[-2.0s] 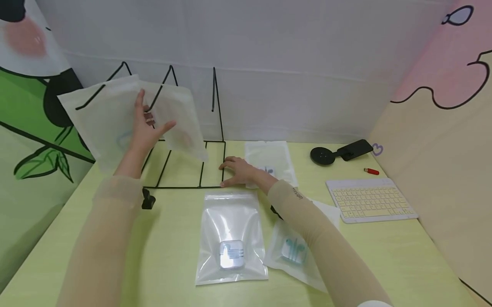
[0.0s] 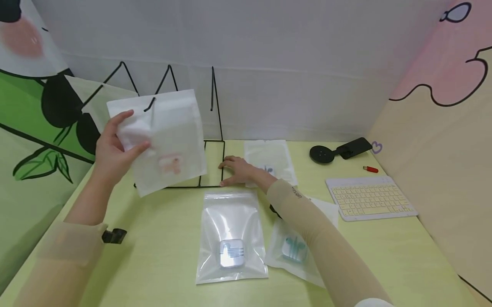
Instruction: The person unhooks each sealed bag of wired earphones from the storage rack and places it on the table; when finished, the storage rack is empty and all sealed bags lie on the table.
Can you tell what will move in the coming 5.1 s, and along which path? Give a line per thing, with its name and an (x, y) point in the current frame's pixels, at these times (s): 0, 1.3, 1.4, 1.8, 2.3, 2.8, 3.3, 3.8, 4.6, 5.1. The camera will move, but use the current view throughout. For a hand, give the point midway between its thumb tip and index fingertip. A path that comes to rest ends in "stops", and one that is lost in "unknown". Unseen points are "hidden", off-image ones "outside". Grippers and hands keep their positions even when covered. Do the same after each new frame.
sealed bag with pink earphones: (161, 140) (154, 179) (156, 185) (160, 204) (157, 228) (161, 234) stops
left hand: (136, 128) (129, 165) (132, 169) (142, 184) (149, 200) (148, 209) (146, 217) (141, 208) (98, 133) (88, 107)

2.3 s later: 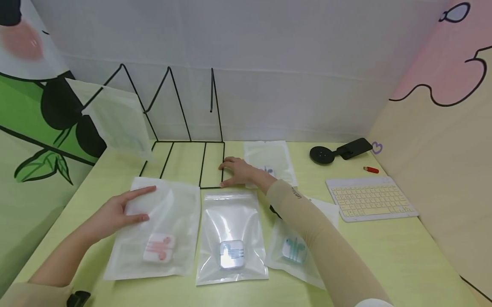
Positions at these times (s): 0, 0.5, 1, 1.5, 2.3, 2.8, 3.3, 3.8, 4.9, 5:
sealed bag with light blue earphones: (116, 120) (116, 120) (116, 120) (116, 120) (116, 120) (116, 120) (117, 120) (119, 121) (115, 134) (112, 135)
left hand: (148, 201) (148, 211) (146, 219) (141, 209) (98, 135) (88, 109) (86, 107) (91, 116) (89, 124) (87, 125)

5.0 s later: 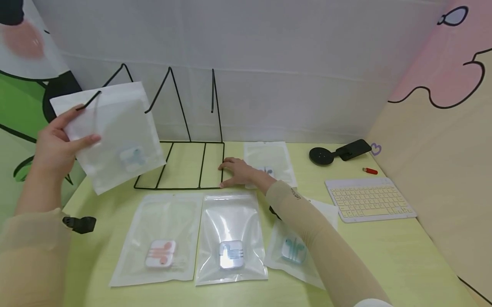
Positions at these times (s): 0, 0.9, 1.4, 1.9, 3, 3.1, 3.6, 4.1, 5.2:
sealed bag with light blue earphones: (112, 135) (96, 155) (87, 172) (94, 195) (71, 224) (69, 227) (75, 236) (77, 239) (84, 243)
left hand: (87, 125) (69, 139) (63, 151) (73, 170) (60, 190) (59, 192) (69, 205) (75, 215) (78, 225)

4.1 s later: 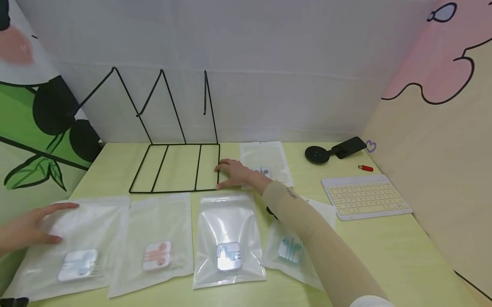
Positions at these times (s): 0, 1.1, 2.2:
sealed bag with light blue earphones: (72, 246) (79, 249) (97, 253)
left hand: (69, 221) (72, 231) (154, 179)

